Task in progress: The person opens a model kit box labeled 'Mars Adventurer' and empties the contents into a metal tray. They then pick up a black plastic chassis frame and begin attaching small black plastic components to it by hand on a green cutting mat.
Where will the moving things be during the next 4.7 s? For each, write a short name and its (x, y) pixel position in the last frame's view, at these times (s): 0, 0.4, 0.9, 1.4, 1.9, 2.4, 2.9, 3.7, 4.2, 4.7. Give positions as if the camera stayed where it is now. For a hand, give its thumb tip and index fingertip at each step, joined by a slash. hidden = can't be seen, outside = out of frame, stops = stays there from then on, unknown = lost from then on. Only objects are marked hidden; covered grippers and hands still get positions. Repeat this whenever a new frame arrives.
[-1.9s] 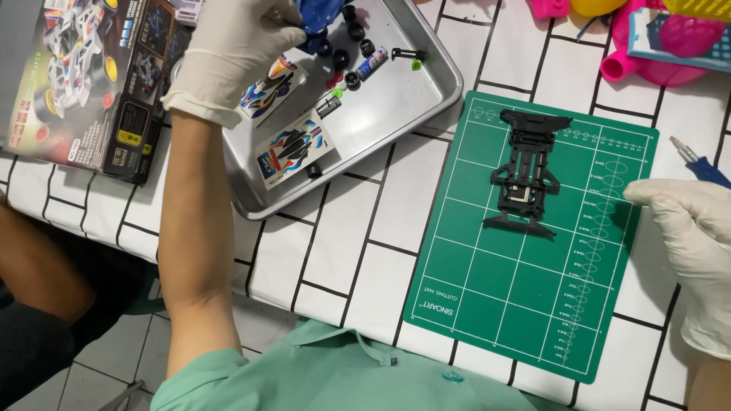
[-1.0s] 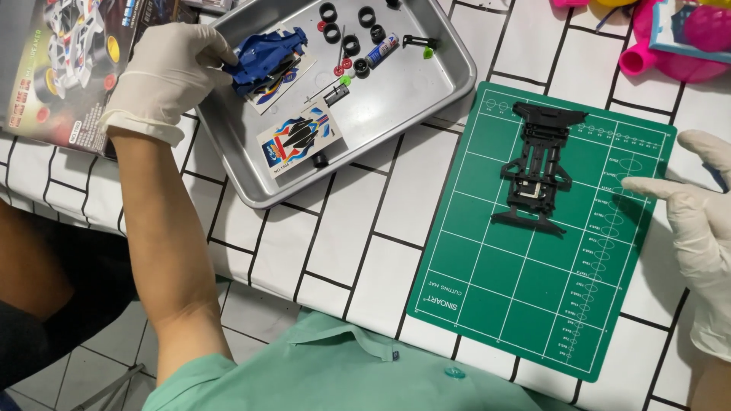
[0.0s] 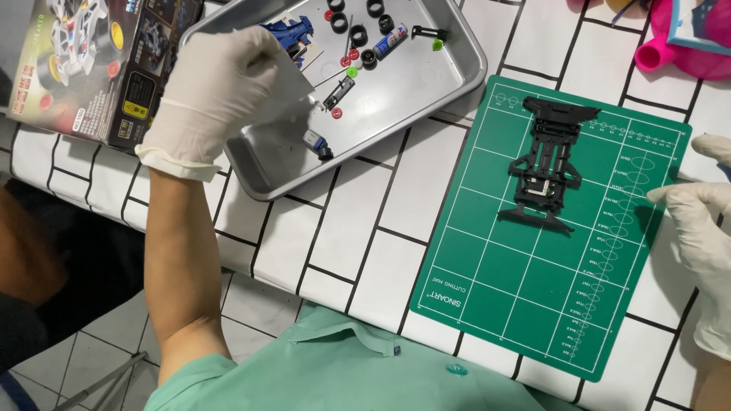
sticker sheet with white backing: (282, 91) (263, 93) (268, 90) stops
small silver motor with blue end cap: (313, 139) (313, 139) (318, 142) (318, 138) (318, 113) (374, 101) (512, 166) (564, 231) (557, 235) (556, 234)
left hand: (263, 59)/(282, 60) (251, 72)/(252, 26) (307, 149)/(323, 136) (311, 151)/(325, 133) (319, 127)/(332, 106) (372, 109)/(383, 87) (509, 171)/(524, 157) (568, 232)/(566, 235) stops
right hand: (672, 183)/(660, 199) (657, 194)/(667, 204) (659, 192)/(678, 181) (658, 191)/(674, 186) (656, 193)/(671, 188) (651, 196)/(671, 182) (621, 210)/(641, 196) (569, 232)/(583, 219) (565, 237)/(575, 226) (562, 236)/(574, 223)

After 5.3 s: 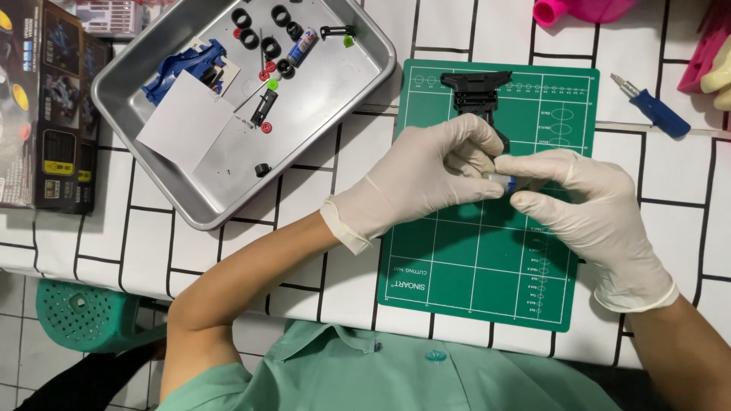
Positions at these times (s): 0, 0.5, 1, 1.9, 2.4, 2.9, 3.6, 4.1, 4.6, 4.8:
small silver motor with blue end cap: (501, 184) (507, 190) (528, 179) (534, 169) (516, 169) (496, 183) (492, 191) (485, 212) (482, 218) (480, 219)
left hand: (499, 195)/(499, 159) (508, 210)/(506, 178) (264, 65)/(274, 54) (258, 72)/(275, 67) (418, 139)/(427, 123) (461, 191)/(464, 171) (466, 204)/(466, 184) (466, 230)/(465, 207) (466, 234)/(460, 218) (468, 234)/(460, 219)
right hand: (511, 202)/(506, 163) (512, 208)/(510, 172) (524, 193)/(523, 162) (529, 183)/(533, 150) (513, 183)/(513, 153) (492, 194)/(496, 165) (487, 202)/(492, 172) (471, 224)/(477, 195) (473, 223)/(472, 200) (482, 214)/(472, 195)

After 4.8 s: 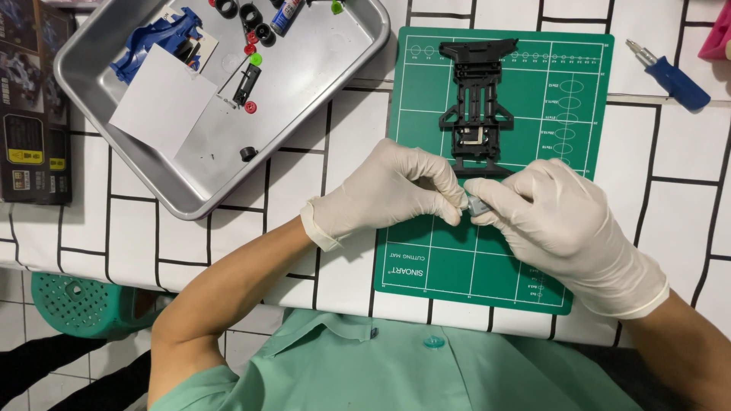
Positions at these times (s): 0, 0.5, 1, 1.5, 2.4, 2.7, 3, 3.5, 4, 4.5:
small silver motor with blue end cap: (479, 205) (476, 206) (475, 208) (475, 213) (476, 219) (472, 219) (474, 224) (478, 222) (477, 171) (485, 167)
tiny white pinion gear: hidden hidden hidden (463, 214) (461, 224) (461, 226) (461, 227) (461, 229) (472, 194) (484, 190)
left hand: (466, 223)/(458, 207) (464, 222)/(454, 207) (464, 223)/(457, 207) (467, 227)/(461, 211) (455, 239)/(506, 155) (458, 240)/(509, 169) (460, 246)/(506, 182) (463, 259)/(511, 161) (475, 204)/(488, 118) (495, 193)/(494, 122)
right hand: (481, 200)/(471, 180) (481, 193)/(472, 181) (488, 190)/(470, 180) (490, 194)/(471, 181) (472, 214)/(473, 180) (467, 217)/(467, 185) (467, 220)/(463, 188) (468, 213)/(471, 186) (504, 173)/(501, 146) (490, 182)/(496, 162)

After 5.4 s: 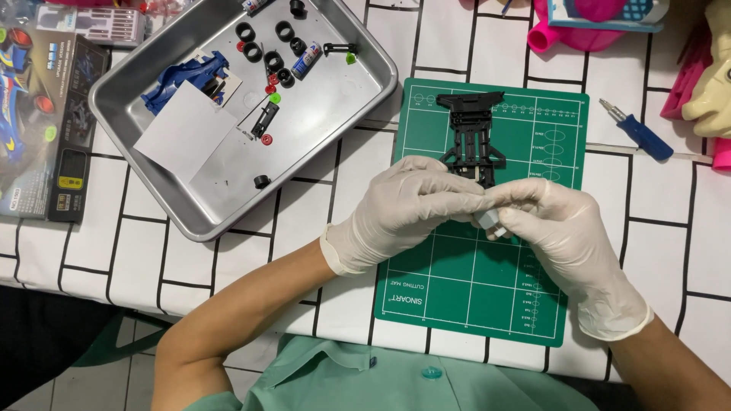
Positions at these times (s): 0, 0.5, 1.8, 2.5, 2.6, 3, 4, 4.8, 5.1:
small silver motor with blue end cap: (488, 218) (490, 225) (494, 152) (462, 164) (460, 166) (460, 169) (467, 171) stops
left hand: (476, 204)/(485, 196) (460, 204)/(488, 209) (444, 169)/(460, 141) (439, 158)/(454, 146) (439, 158)/(452, 144) (449, 163)/(456, 148) (465, 168)/(464, 158) stops
right hand: (497, 215)/(486, 203) (497, 220)/(485, 204) (503, 163)/(508, 139) (464, 168)/(466, 159) (464, 168)/(466, 164) stops

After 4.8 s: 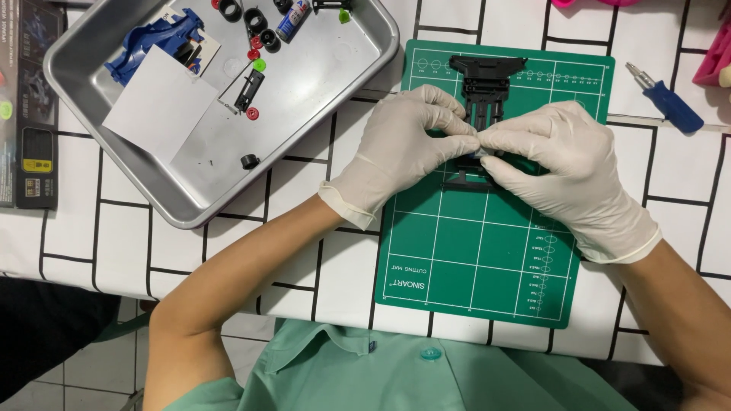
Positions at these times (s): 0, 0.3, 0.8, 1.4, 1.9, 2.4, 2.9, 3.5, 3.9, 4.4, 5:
small silver motor with blue end cap: (479, 153) (476, 153) (477, 153) (479, 154) (480, 153) (481, 153) (484, 145) (490, 141) (495, 145) (490, 151) (496, 147)
black plastic chassis frame: (482, 120) (482, 120) (484, 120) (484, 122) (484, 122) (484, 123) (491, 116) (504, 111) (515, 115) (506, 120) (513, 113)
left hand: (479, 145)/(472, 136) (481, 145)/(471, 138) (480, 143)/(470, 131) (482, 148)/(467, 144) (482, 145)/(461, 143) (485, 147)/(460, 117) (490, 154)/(465, 113) (489, 149)/(473, 107) (492, 160)/(487, 115) (489, 162)/(481, 131) (493, 166)/(495, 115)
right hand: (477, 143)/(479, 140) (479, 142)/(479, 142) (473, 152)/(480, 146) (479, 151)/(486, 146) (481, 152)/(489, 147) (482, 151)/(491, 147) (484, 146)/(499, 126) (500, 152)/(529, 66) (498, 157)/(516, 104) (492, 160)/(509, 108) (499, 153)/(516, 105)

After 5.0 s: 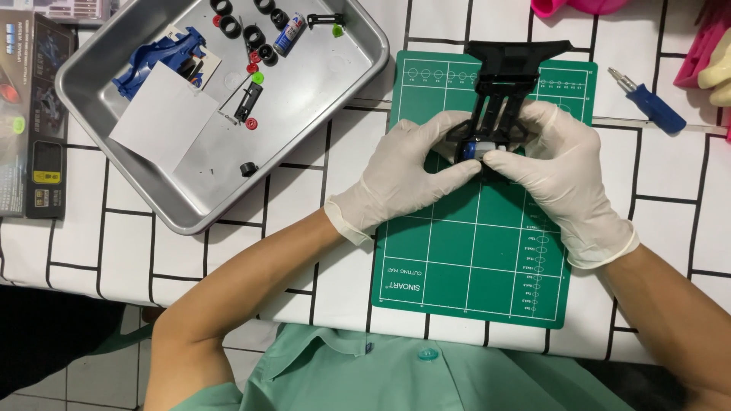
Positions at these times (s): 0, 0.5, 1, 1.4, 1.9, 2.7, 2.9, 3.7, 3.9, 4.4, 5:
small silver motor with blue end cap: (481, 150) (471, 153) (470, 155) (469, 154) (470, 155) (468, 154) (467, 155) (470, 153) (465, 151) (461, 147) (460, 146)
left hand: (479, 168)/(479, 119) (486, 171)/(458, 145) (486, 171)/(450, 146) (488, 176)/(455, 147) (487, 171)/(453, 146) (486, 171)/(455, 146) (485, 171)/(456, 146) (486, 174)/(457, 143) (485, 163)/(450, 147) (483, 161)/(455, 142) (482, 157)/(463, 134)
right hand: (484, 154)/(499, 109) (470, 169)/(482, 115) (481, 165)/(489, 125) (480, 164)/(491, 118) (481, 163)/(491, 118) (479, 164)/(490, 122) (478, 163)/(489, 125) (482, 161)/(491, 118) (478, 164)/(489, 120) (479, 161)/(491, 117) (480, 157)/(490, 120)

